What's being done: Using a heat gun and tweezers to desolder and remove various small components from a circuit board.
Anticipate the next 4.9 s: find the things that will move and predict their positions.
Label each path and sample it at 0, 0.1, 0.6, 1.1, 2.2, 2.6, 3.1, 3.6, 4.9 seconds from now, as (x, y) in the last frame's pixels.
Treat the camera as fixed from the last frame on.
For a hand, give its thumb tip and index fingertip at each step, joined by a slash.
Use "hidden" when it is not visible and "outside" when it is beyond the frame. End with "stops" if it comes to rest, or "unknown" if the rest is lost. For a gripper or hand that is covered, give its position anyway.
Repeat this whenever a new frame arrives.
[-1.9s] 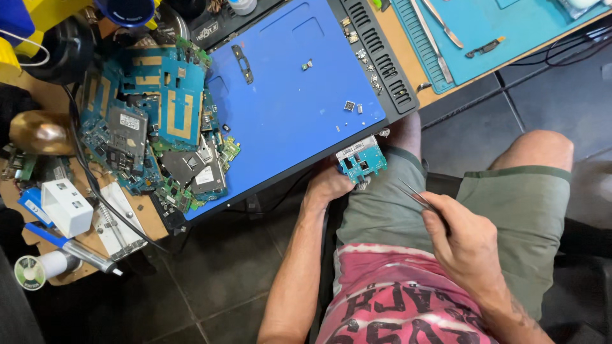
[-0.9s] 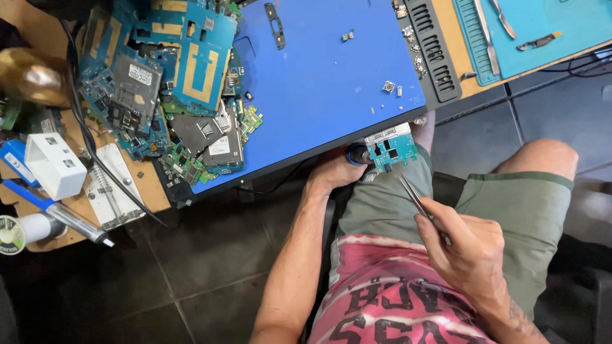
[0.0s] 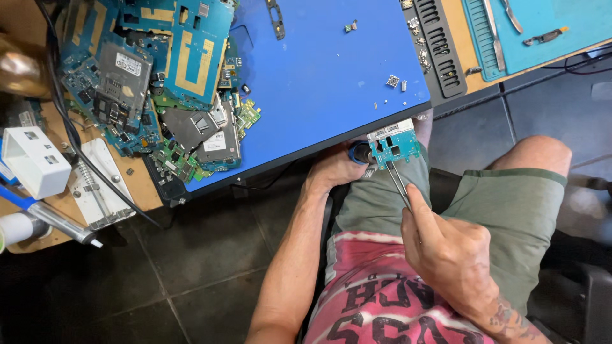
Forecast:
metal tweezers: (401, 187) (400, 187) (399, 187) (399, 186) (400, 186) (399, 186) (400, 187) (462, 202) (448, 184)
left hand: (374, 160)/(374, 162) (373, 159)/(379, 159) (369, 163)/(379, 166) (373, 161)/(380, 161) (376, 161)/(378, 165) (375, 163)/(381, 163) (375, 163)/(387, 159) (373, 163)/(369, 168) (377, 167)/(377, 166)
right hand: (414, 214)/(411, 193) (412, 214)/(410, 193) (411, 214)/(410, 194) (411, 215)/(409, 194) (410, 215)/(410, 195) (412, 214)/(409, 195) (415, 214)/(411, 195) (461, 221)/(450, 219) (436, 196)/(442, 206)

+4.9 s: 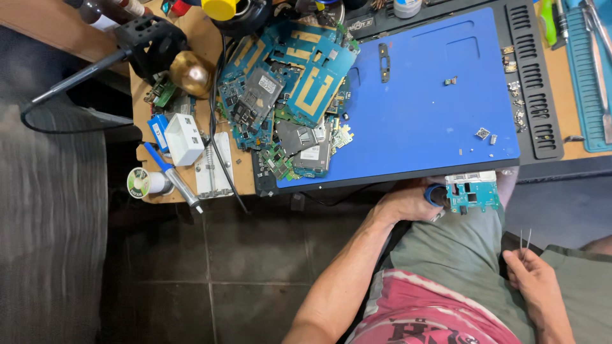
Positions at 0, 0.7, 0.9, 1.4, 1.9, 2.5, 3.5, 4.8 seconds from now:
metal tweezers: (524, 248) (508, 261) (516, 255) (525, 250) (525, 251) (526, 248) (519, 250) (514, 273)
blue and black heat gun: (436, 195) (441, 193) (443, 193) (443, 192) (444, 193) (442, 193) (435, 190) (423, 194)
left hand: (445, 208)/(445, 207) (440, 205)/(442, 203) (441, 206)/(448, 205) (442, 202)/(448, 205) (440, 202)/(442, 201) (439, 202)/(441, 203) (456, 201)/(459, 197) (424, 190)/(426, 190)
right hand: (507, 258)/(512, 270) (494, 266)/(492, 280) (498, 257)/(494, 268) (508, 252)/(504, 269) (508, 251)/(504, 268) (508, 249)/(504, 266) (505, 251)/(501, 268) (508, 292)/(498, 282)

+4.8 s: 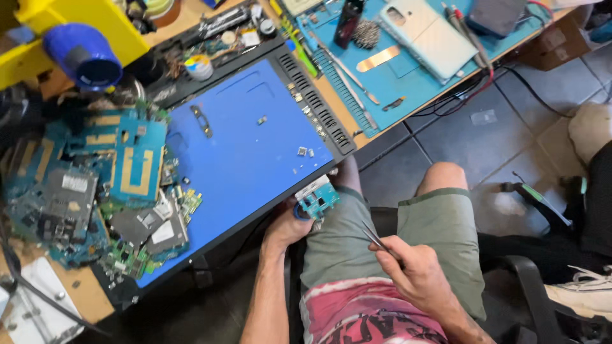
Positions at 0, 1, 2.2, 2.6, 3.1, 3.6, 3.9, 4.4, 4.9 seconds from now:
metal tweezers: (379, 243) (386, 232) (394, 242) (386, 259) (364, 249) (336, 241) (335, 238) (333, 234) (334, 233)
blue and black heat gun: (301, 211) (284, 213) (288, 213) (293, 212) (302, 211) stops
left hand: (300, 208)/(302, 207) (304, 219)/(308, 217) (306, 221)/(312, 218) (312, 219)/(313, 218) (319, 215)/(319, 216) (319, 213)/(318, 217) (316, 214)/(313, 219) (314, 214)/(315, 218) (316, 214)/(318, 216)
right hand: (382, 260)/(374, 255) (392, 250)/(385, 243) (403, 253)/(384, 270) (395, 260)/(369, 281) (372, 267)/(369, 281) (348, 260)/(347, 275) (347, 257)/(348, 270) stops

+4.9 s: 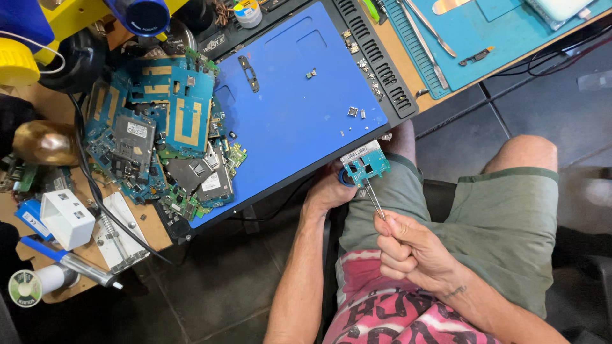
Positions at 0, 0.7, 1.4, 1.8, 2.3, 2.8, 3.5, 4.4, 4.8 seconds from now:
metal tweezers: (376, 204) (376, 203) (412, 177) (370, 127) (359, 128) (552, 121) (558, 175) (545, 170) (535, 171)
small dark rectangular component: (365, 183) (365, 183) (402, 154) (348, 113) (341, 117) stops
left hand: (359, 181)/(361, 183) (361, 180)/(357, 184) (361, 179)/(362, 175) (358, 173)/(362, 169) (358, 173)/(362, 171) (358, 178)/(363, 179) (359, 188)/(364, 186) (355, 197)/(358, 196) (355, 195)/(354, 195)
right hand: (387, 226)/(391, 242) (387, 226)/(392, 242) (424, 202)/(424, 222) (403, 149)/(414, 149) (393, 145)/(405, 156) (550, 149)/(533, 154) (553, 185)/(541, 196) (545, 183)/(536, 194) (529, 187)/(523, 189)

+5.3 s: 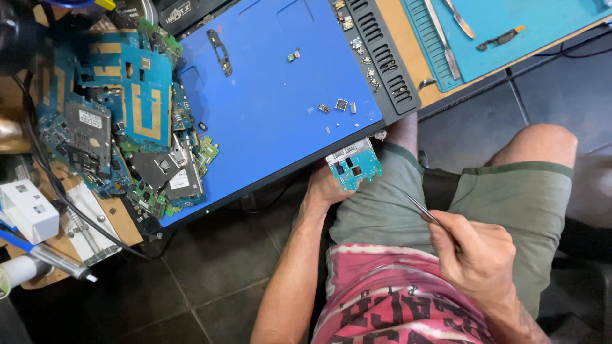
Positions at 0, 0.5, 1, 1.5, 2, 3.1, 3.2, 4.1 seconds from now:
metal tweezers: (427, 213) (390, 189) (401, 184) (397, 182) (394, 185) (406, 194) (405, 192) (393, 183)
right hand: (436, 229)/(432, 222) (405, 211)/(404, 201) (413, 213)/(414, 199) (410, 212)/(410, 198) (412, 214)/(410, 198) (421, 223)/(419, 201) (420, 221)/(418, 199) (410, 212)/(408, 194)

